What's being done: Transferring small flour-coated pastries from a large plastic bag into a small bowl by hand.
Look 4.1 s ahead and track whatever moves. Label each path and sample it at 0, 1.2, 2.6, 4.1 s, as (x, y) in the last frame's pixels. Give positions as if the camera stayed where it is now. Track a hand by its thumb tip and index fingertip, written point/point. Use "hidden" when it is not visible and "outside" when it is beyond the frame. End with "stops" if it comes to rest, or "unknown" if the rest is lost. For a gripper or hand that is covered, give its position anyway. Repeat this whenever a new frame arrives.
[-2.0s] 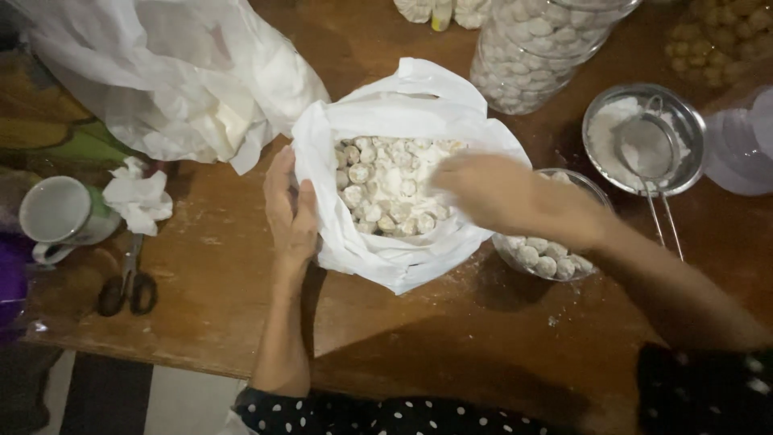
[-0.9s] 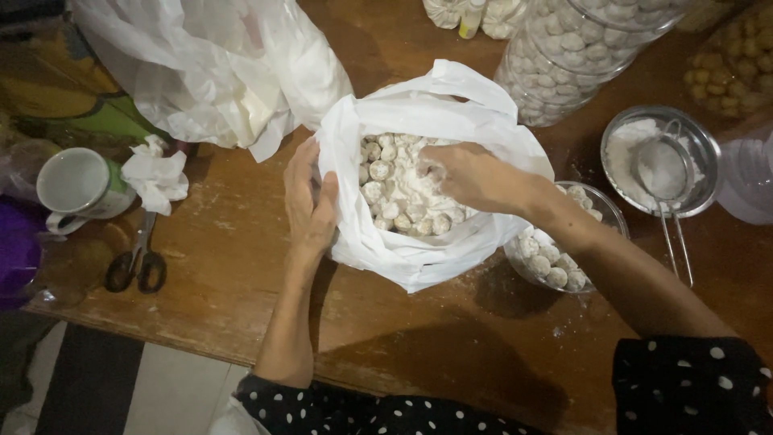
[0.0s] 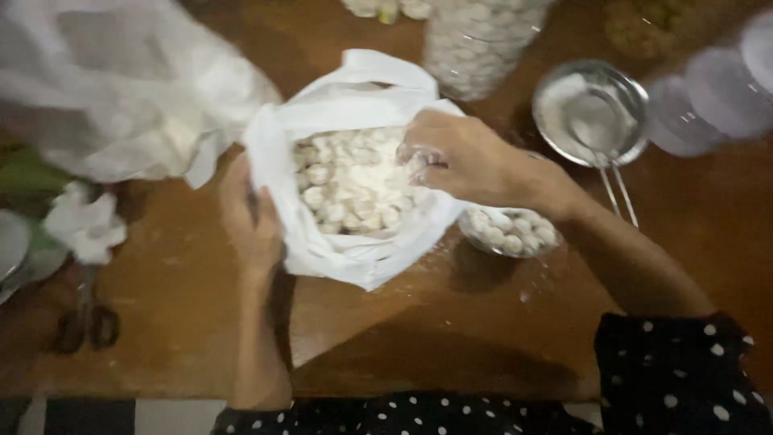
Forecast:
flour-coated pastry ball: (417, 163) (558, 212) hidden hidden
right hand: (422, 178)/(409, 161) (582, 221)/(558, 223) (405, 205)/(398, 199) (382, 180)/(361, 163)

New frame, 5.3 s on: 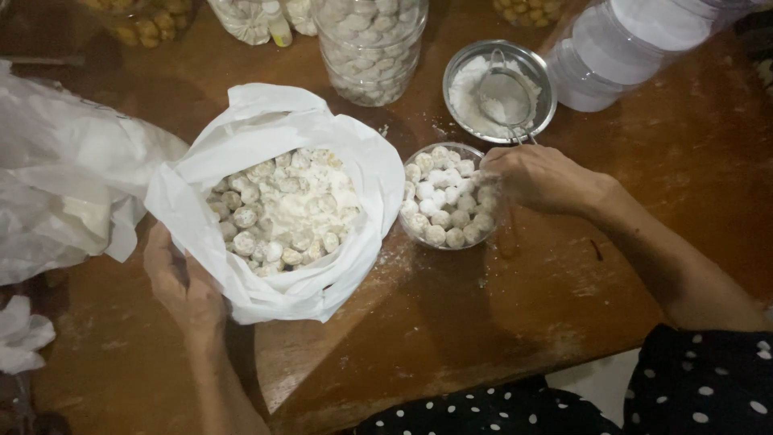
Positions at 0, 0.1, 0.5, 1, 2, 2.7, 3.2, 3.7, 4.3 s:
right hand: (502, 190)/(483, 187) (503, 189)/(477, 189) (412, 189)/(390, 181) (318, 213)/(307, 210) (303, 236)/(272, 224) (313, 248)/(290, 253) (323, 221)/(310, 216) (337, 227)/(325, 220) (307, 226)/(277, 209)

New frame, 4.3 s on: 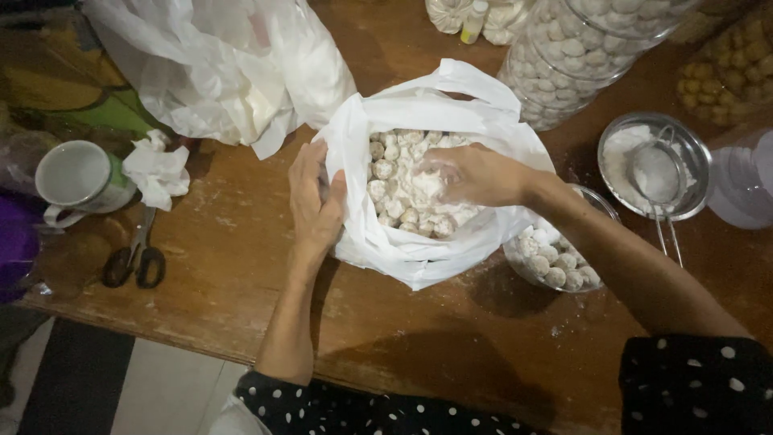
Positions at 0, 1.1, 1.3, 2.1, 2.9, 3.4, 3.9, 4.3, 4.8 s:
flour-coated pastry ball: (440, 176) (439, 175) (476, 171) (608, 222) hidden hidden hidden hidden hidden
right hand: (442, 199)/(419, 174) (446, 187)/(427, 174) (476, 188)/(468, 166) (628, 229)/(619, 228) (611, 206)/(595, 200) (432, 199)/(428, 197) (454, 211)/(447, 215) (446, 190)/(428, 189) (451, 180)/(420, 166)

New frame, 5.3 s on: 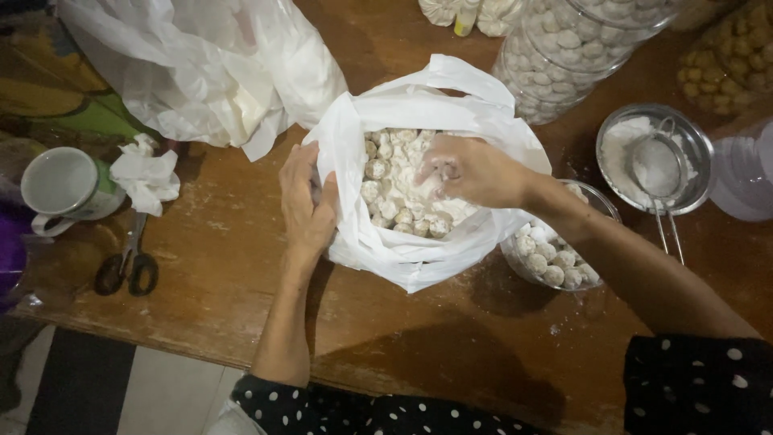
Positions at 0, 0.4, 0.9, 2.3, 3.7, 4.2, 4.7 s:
flour-coated pastry ball: (440, 173) (438, 182) (585, 192) (602, 204) (603, 194) (598, 193) (593, 194)
left hand: (332, 173)/(317, 149) (331, 175)/(316, 149) (331, 180)/(326, 153) (339, 178)/(328, 156) (342, 177)/(338, 159) (342, 177)/(332, 156) (346, 172)/(341, 156)
right hand: (439, 199)/(419, 181) (444, 193)/(430, 177) (583, 209)/(572, 194) (622, 211)/(607, 209) (608, 178)/(590, 192) (612, 194)/(598, 204) (616, 203)/(601, 210)

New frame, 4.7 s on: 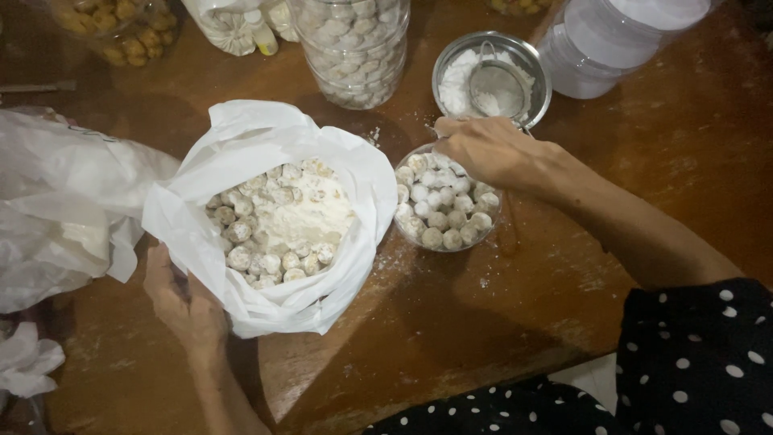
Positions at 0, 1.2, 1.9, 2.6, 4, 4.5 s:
flour-coated pastry ball: hidden hidden hidden hidden (284, 225) (314, 213)
left hand: (190, 260)/(182, 245) (190, 266)/(162, 249) stops
right hand: (462, 152)/(458, 162) (304, 240)/(302, 232) (312, 250)/(284, 249) (305, 228)/(289, 220) (310, 240)/(280, 238) (326, 223)/(311, 210)

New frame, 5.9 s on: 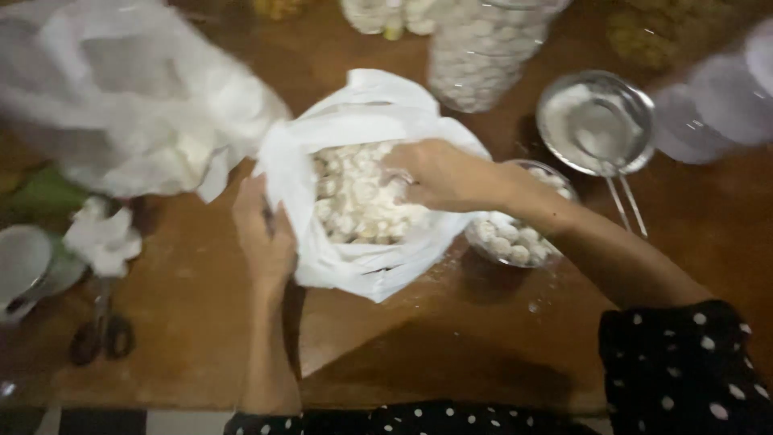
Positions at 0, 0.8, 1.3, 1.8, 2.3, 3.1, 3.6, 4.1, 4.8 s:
flour-coated pastry ball: (397, 182) (520, 167) (505, 171) (506, 173) (503, 173) (503, 173) (505, 170) (535, 161) (533, 168)
right hand: (409, 197)/(392, 178) (535, 178)/(515, 158) (511, 179)/(508, 171) (507, 183)/(514, 169) (506, 180)/(507, 172) (515, 181)/(507, 175) (514, 181)/(507, 164) (553, 167)/(534, 165) (557, 176)/(537, 168)

